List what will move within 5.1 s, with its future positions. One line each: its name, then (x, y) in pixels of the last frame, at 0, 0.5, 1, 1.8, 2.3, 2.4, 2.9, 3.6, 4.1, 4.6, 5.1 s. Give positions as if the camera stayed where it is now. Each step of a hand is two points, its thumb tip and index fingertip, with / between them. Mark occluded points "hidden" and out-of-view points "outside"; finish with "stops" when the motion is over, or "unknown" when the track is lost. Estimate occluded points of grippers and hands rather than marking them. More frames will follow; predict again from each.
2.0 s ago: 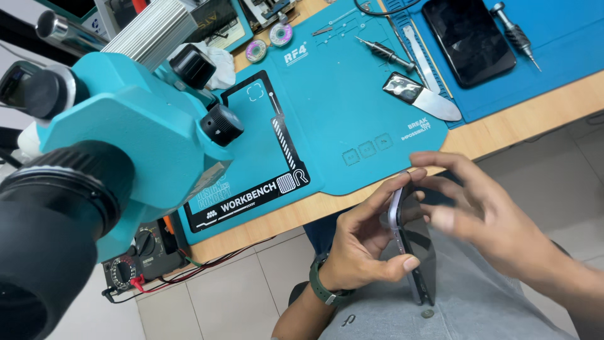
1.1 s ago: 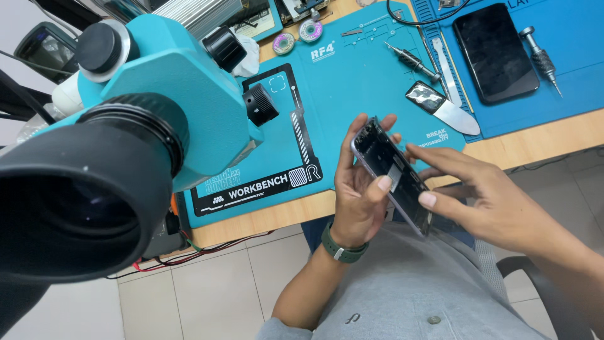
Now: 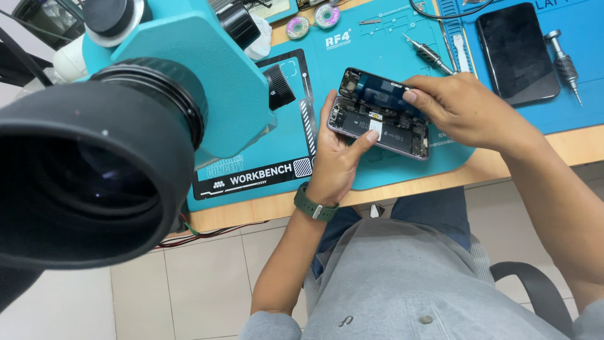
smartphone with loose hinged screen: (380, 115) (379, 124) (379, 121) (385, 128) (384, 130) (384, 130) (390, 128) (383, 130) (386, 128) (391, 122) (391, 113)
left hand: (374, 139)/(336, 95) (374, 162)/(329, 108) (375, 161)/(324, 106) (343, 119)/(323, 85) (358, 113)/(361, 97) (357, 112)/(359, 97) (357, 118)/(361, 91) (354, 113)/(360, 94) (353, 116)/(358, 93) (358, 114)/(360, 85) (355, 113)/(353, 81)
right hand: (408, 102)/(409, 105) (402, 98)/(404, 104) (402, 91)/(406, 98) (404, 104)/(403, 100) (405, 118)/(417, 76) (425, 126)/(454, 67) (459, 161)/(482, 141) (472, 153)/(482, 139) (473, 149)/(484, 136) (408, 170)/(432, 158) (425, 151)/(446, 147)

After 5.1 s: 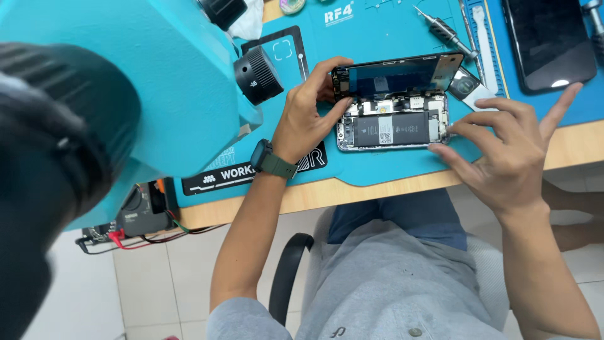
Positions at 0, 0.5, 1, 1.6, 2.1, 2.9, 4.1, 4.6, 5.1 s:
right hand: (430, 146)/(454, 141) (470, 130)/(478, 130) (459, 144)/(472, 136) (470, 138)/(480, 135) (429, 175)/(432, 159) (357, 198)/(371, 152) (379, 174)/(408, 142) (384, 174)/(408, 147) (379, 175)/(398, 136)

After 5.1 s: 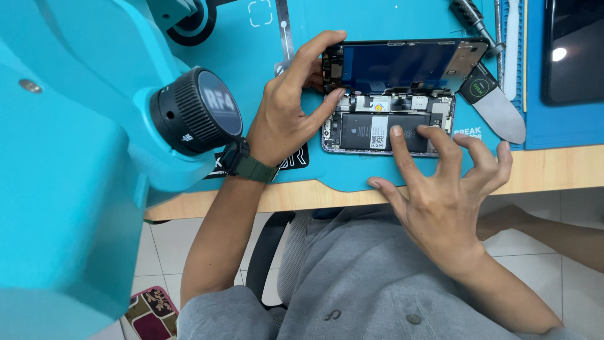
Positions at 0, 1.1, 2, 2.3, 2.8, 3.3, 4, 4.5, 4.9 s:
smartphone with loose hinged screen: (393, 100) (393, 99) (395, 117) (404, 120) (393, 110) (386, 102) (389, 112) (389, 115) (387, 117)
left hand: (344, 95)/(338, 46) (342, 96)/(338, 43) (329, 145)/(338, 143) (345, 154)/(360, 128) unknown
right hand: (368, 178)/(395, 135) (452, 125)/(476, 117) (427, 157)/(458, 129) (430, 159)/(465, 129) (452, 142)/(442, 135) (434, 167)/(443, 135) (420, 145)/(452, 127) stops

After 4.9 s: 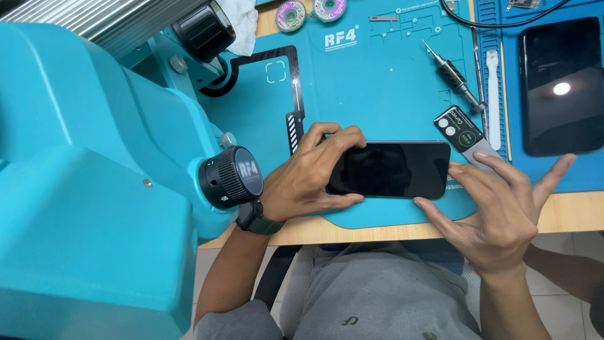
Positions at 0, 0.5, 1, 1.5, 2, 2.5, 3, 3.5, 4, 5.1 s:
smartphone with loose hinged screen: (389, 169) (390, 169) (387, 169) (387, 167) (388, 167) (389, 167) (388, 168) (400, 163) (367, 166) (382, 169)
left hand: (364, 202)/(365, 151) (366, 205)/(360, 143) (363, 204)/(340, 163) (366, 206)/(353, 146) (366, 206)/(357, 140) (365, 201)/(360, 141) (356, 200)/(356, 144) (364, 196)/(368, 137) (342, 196)/(334, 144) (354, 213)/(348, 149)
right hand: (417, 197)/(450, 179) (417, 195)/(451, 179) (416, 196)/(450, 177) (417, 197)/(452, 174) (400, 234)/(420, 187) (422, 212)/(454, 178) (431, 199)/(459, 178) (438, 195)/(472, 177) (435, 201)/(456, 184) (428, 191)/(457, 174)

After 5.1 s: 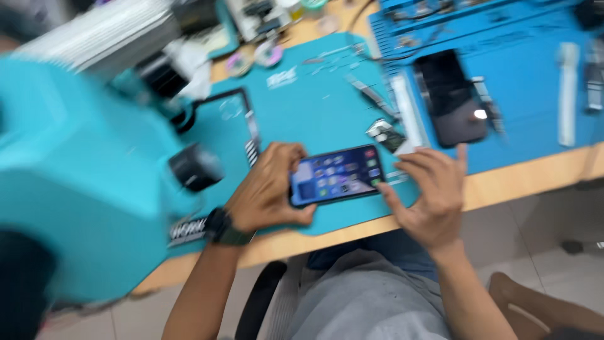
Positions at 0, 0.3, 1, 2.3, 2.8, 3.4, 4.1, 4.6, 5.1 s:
smartphone with loose hinged screen: (337, 176) (339, 171) (339, 170) (346, 170) (349, 169) (338, 174) (339, 159) (342, 164) (344, 162)
precision screwdriver with dark grip and small cap: (372, 96) (372, 96) (372, 96) (372, 96) (372, 96) (372, 96) (381, 87) (456, 71) (546, 62)
left hand: (319, 219)/(306, 161) (316, 210)/(303, 170) (314, 208)/(299, 175) (323, 207)/(318, 160) (337, 200)/(336, 156) (323, 170)/(322, 153) (311, 146)/(313, 129) (318, 155)/(317, 135) (313, 152)/(311, 134)
right hand: (377, 190)/(397, 173) (386, 182)/(402, 170) (385, 186)/(403, 171) (471, 167)/(473, 156) (463, 159)/(467, 156) (452, 156)/(466, 146) (401, 100)/(400, 84) (468, 99)/(439, 78) (534, 89)/(545, 69)

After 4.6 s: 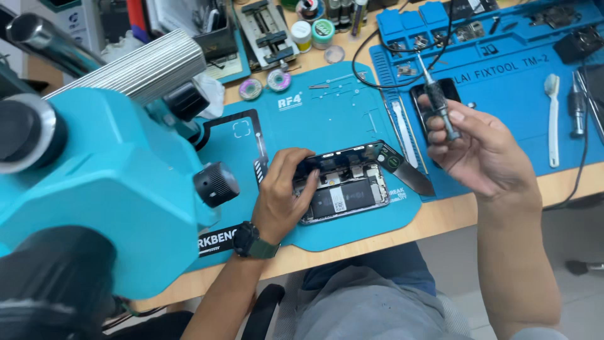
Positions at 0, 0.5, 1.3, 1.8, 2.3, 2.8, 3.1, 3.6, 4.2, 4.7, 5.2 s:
precision screwdriver with dark grip and small cap: (437, 97) (517, 85) (498, 111) (495, 111) (495, 111) hidden hidden hidden hidden hidden hidden
precision screwdriver with wide silver cap: (483, 122) (483, 122) (483, 122) (548, 95) (512, 108) (512, 108) hidden hidden hidden hidden hidden
slim dark gray screwdriver: (577, 106) (577, 106) (577, 106) (577, 106) (511, 128) (446, 150) (408, 163) (375, 166) (350, 171) stops
left hand: (317, 177)/(315, 158) (312, 174)/(310, 157) (313, 177)/(312, 160) (311, 176)/(313, 162) (306, 168)/(314, 149) stops
right hand: (449, 121)/(422, 103) (510, 109)/(518, 91) (509, 126)/(516, 119) (530, 108)/(541, 107) unknown

